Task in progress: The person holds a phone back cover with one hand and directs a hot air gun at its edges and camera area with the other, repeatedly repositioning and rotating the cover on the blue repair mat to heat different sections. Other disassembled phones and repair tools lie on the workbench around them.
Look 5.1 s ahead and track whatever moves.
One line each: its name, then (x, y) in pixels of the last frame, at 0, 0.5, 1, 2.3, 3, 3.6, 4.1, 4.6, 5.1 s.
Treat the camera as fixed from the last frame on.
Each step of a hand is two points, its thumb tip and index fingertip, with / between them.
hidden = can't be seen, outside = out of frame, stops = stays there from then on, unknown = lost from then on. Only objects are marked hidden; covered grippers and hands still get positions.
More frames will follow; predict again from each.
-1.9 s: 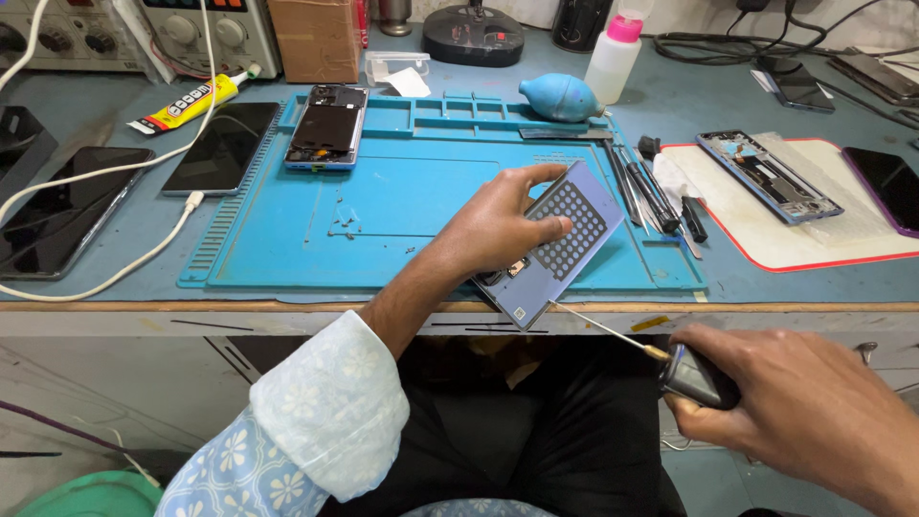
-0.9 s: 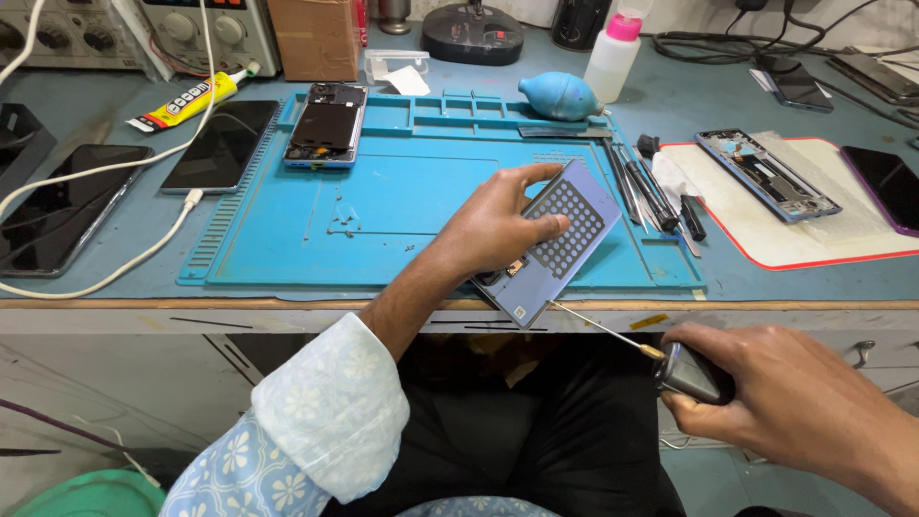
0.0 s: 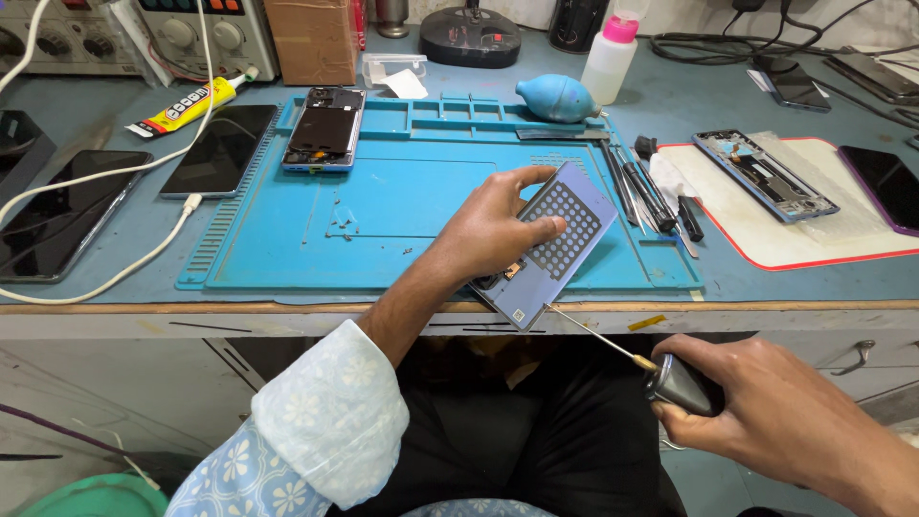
blue phone back cover: (549, 246) (547, 245) (528, 106) (486, 146) (509, 218) (520, 252) (523, 262) (515, 267) (505, 234)
gray handheld tool with long thin metal tip: (685, 386) (675, 392) (703, 372) (610, 200) (644, 213) (652, 247) (704, 306) (718, 348) (728, 357)
left hand: (561, 228)/(552, 169) (562, 227)/(552, 169) (530, 130)/(517, 98) (500, 151)/(495, 118) (479, 169)/(501, 147) (494, 192)/(431, 164) (524, 240)/(549, 172) (515, 272)/(532, 222) (522, 235)/(517, 191)
right hand: (656, 415)/(668, 366) (646, 420)/(654, 367) (664, 386)/(675, 339) (558, 203)/(581, 164) (582, 200)/(617, 181) (581, 248)/(622, 215) (641, 285)/(649, 268) (675, 312)/(667, 295) (683, 343)/(684, 312)

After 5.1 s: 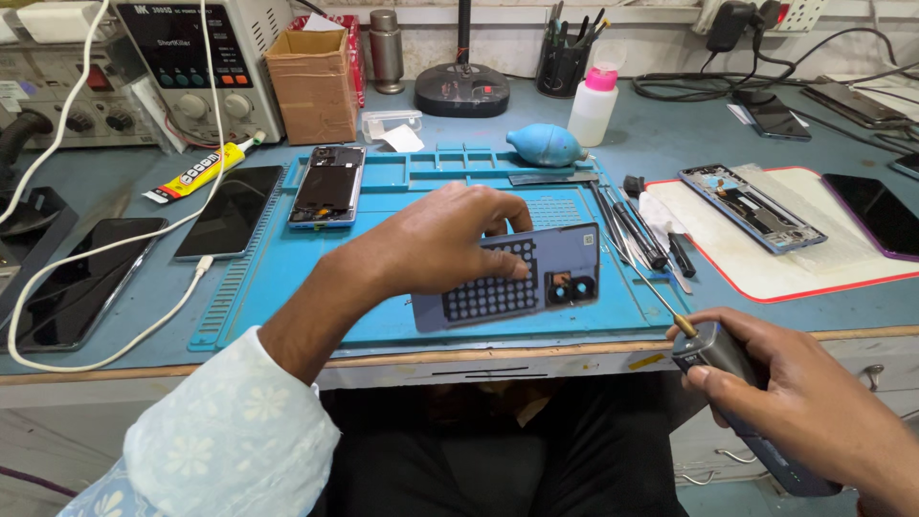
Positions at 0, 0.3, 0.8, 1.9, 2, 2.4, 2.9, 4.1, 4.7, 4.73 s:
blue phone back cover: (505, 280) (491, 319) (497, 324) (498, 319) (498, 318) (502, 320) (511, 314) stops
gray handheld tool with long thin metal tip: (738, 391) (738, 401) (712, 405) (709, 413) (709, 411) (719, 407) (761, 404) (743, 385) (715, 411) (715, 410)
left hand: (522, 281)/(515, 238) (505, 313)/(525, 266) (508, 311)/(517, 280) (508, 307)/(523, 269) (508, 307)/(523, 269) (510, 307)/(528, 269) (526, 308)/(555, 260) stops
right hand: (690, 378)/(689, 345) (686, 379)/(694, 372) (661, 377)/(662, 368) (656, 371)/(657, 367) (656, 372)/(652, 369) (666, 391)/(662, 362) (738, 433)/(734, 376) (726, 419)/(703, 350) (699, 441)/(684, 376) (697, 442)/(684, 377)

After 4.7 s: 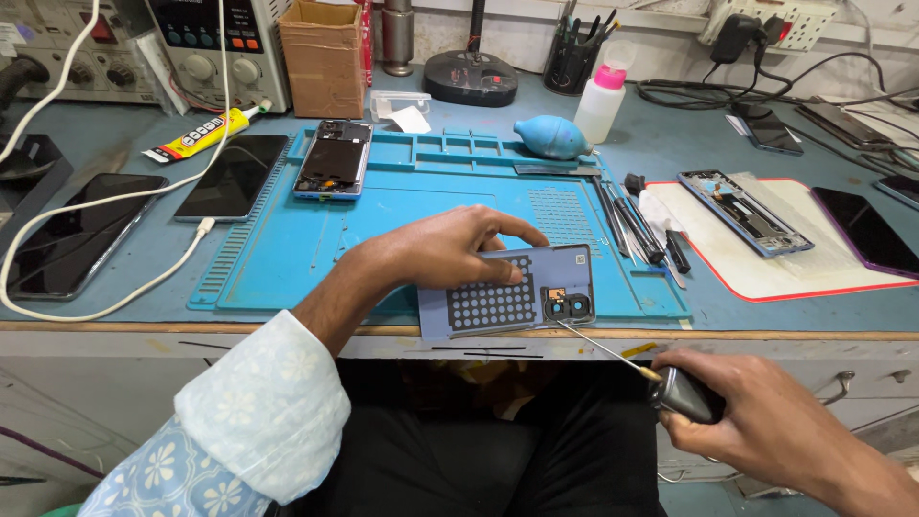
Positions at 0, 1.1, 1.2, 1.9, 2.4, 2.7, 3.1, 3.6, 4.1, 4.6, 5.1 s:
gray handheld tool with long thin metal tip: (688, 395) (714, 381) (713, 377) (705, 374) (704, 376) (702, 376) (692, 371) (699, 389) (680, 400) (679, 414) (708, 396)
right hand: (670, 423)/(662, 365) (696, 408)/(682, 349) (701, 406)/(686, 354) (691, 404)/(671, 348) (690, 405)/(668, 346) (697, 408)/(669, 347) (674, 406)/(661, 340) (690, 413)/(682, 351) (659, 426)/(658, 363) (653, 439)/(665, 385) (672, 414)/(677, 363)

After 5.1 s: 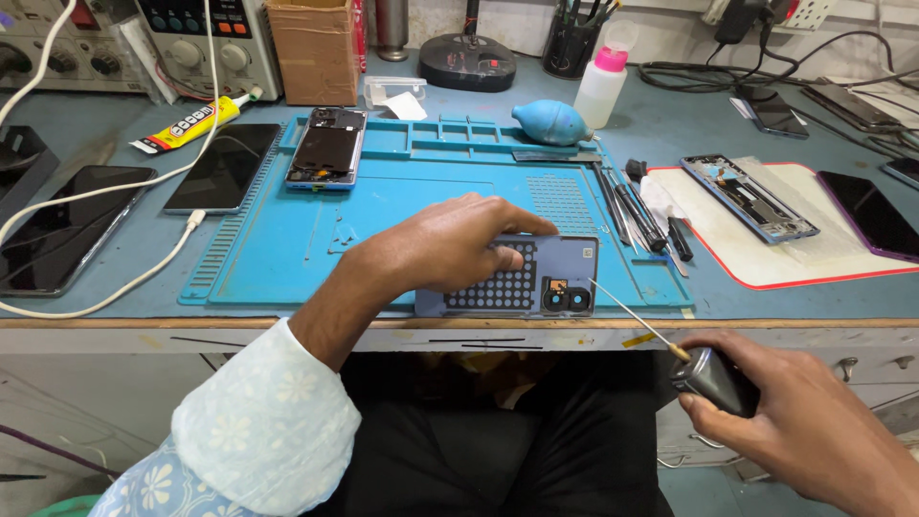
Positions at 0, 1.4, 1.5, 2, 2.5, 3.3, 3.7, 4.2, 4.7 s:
blue phone back cover: (507, 276) (528, 298) (526, 294) (524, 276) (549, 253) stops
gray handheld tool with long thin metal tip: (715, 382) (705, 391) (704, 394) (696, 396) (691, 395) (691, 388) (690, 385) (693, 383) (707, 364)
left hand: (524, 265)/(560, 227) (564, 284)/(575, 271) (559, 260)/(572, 217) (517, 264)/(483, 146) (551, 245)/(541, 149) (557, 239)/(583, 157) (555, 239)/(581, 152) (551, 238)/(576, 153) (559, 237)/(582, 151)
right hand: (679, 401)/(684, 349) (679, 414)/(682, 358) (676, 416)/(676, 355) (666, 413)/(677, 366) (661, 410)/(673, 363) (668, 411)/(672, 350) (675, 409)/(668, 347) (673, 408)/(672, 350) (691, 390)/(675, 332)

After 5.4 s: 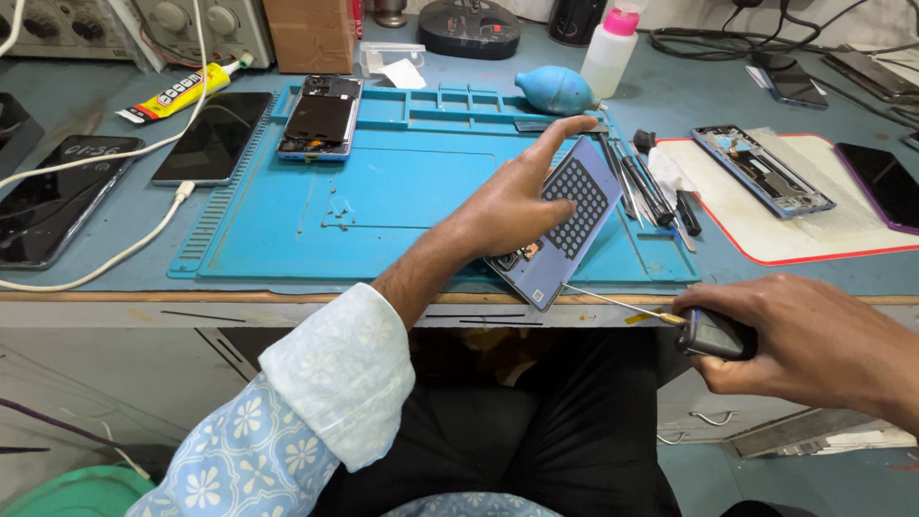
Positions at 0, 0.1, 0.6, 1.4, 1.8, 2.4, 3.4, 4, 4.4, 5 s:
blue phone back cover: (557, 224) (557, 224) (556, 223) (511, 209) (518, 209) (519, 210) (529, 221) stops
gray handheld tool with long thin metal tip: (717, 335) (717, 336) (709, 341) (669, 348) (664, 355) (669, 351) (705, 356) (731, 384) (711, 389) (706, 387)
left hand: (565, 209)/(593, 116) (564, 209)/(593, 118) (560, 210)/(587, 119) (512, 188)/(475, 107) (518, 187)/(485, 111) (522, 190)/(491, 106) (539, 200)/(517, 132) (538, 208)/(523, 143) (537, 205)/(522, 141) (538, 199)/(524, 141)
right hand: (700, 366)/(678, 309) (697, 366)/(677, 308) (689, 370)/(670, 310) (635, 365)/(638, 318) (638, 376)/(636, 329) (642, 372)/(650, 317) (656, 358)/(658, 324) (689, 321)/(657, 298) (697, 368)/(656, 297) (696, 369)/(658, 302)

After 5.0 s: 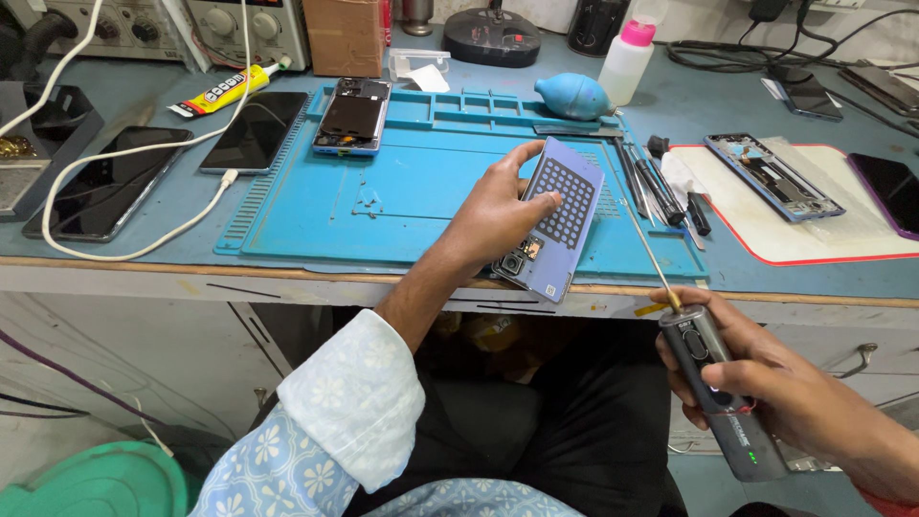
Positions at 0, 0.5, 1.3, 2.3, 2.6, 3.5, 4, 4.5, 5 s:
blue phone back cover: (550, 221) (556, 232) (558, 230) (557, 228) (557, 222) (557, 186) (566, 198) (568, 212) (558, 213)
gray handheld tool with long thin metal tip: (721, 388) (696, 373) (700, 366) (698, 363) (691, 376) (649, 384) (662, 374) (641, 377) (625, 378)
left hand: (558, 197)/(546, 142) (564, 205)/(561, 154) (565, 199)/(562, 146) (562, 201)/(557, 149) (563, 197)/(555, 144) (550, 152)/(543, 120) (543, 137)/(609, 158) (547, 150)/(611, 174) (530, 153)/(594, 166)
right hand: (710, 369)/(673, 303) (671, 392)/(674, 340) (687, 389)/(692, 345) (678, 387)/(672, 336) (671, 401)/(657, 347) (631, 406)/(624, 354) (643, 397)/(636, 343) (629, 399)/(612, 347) (611, 401)/(597, 351)

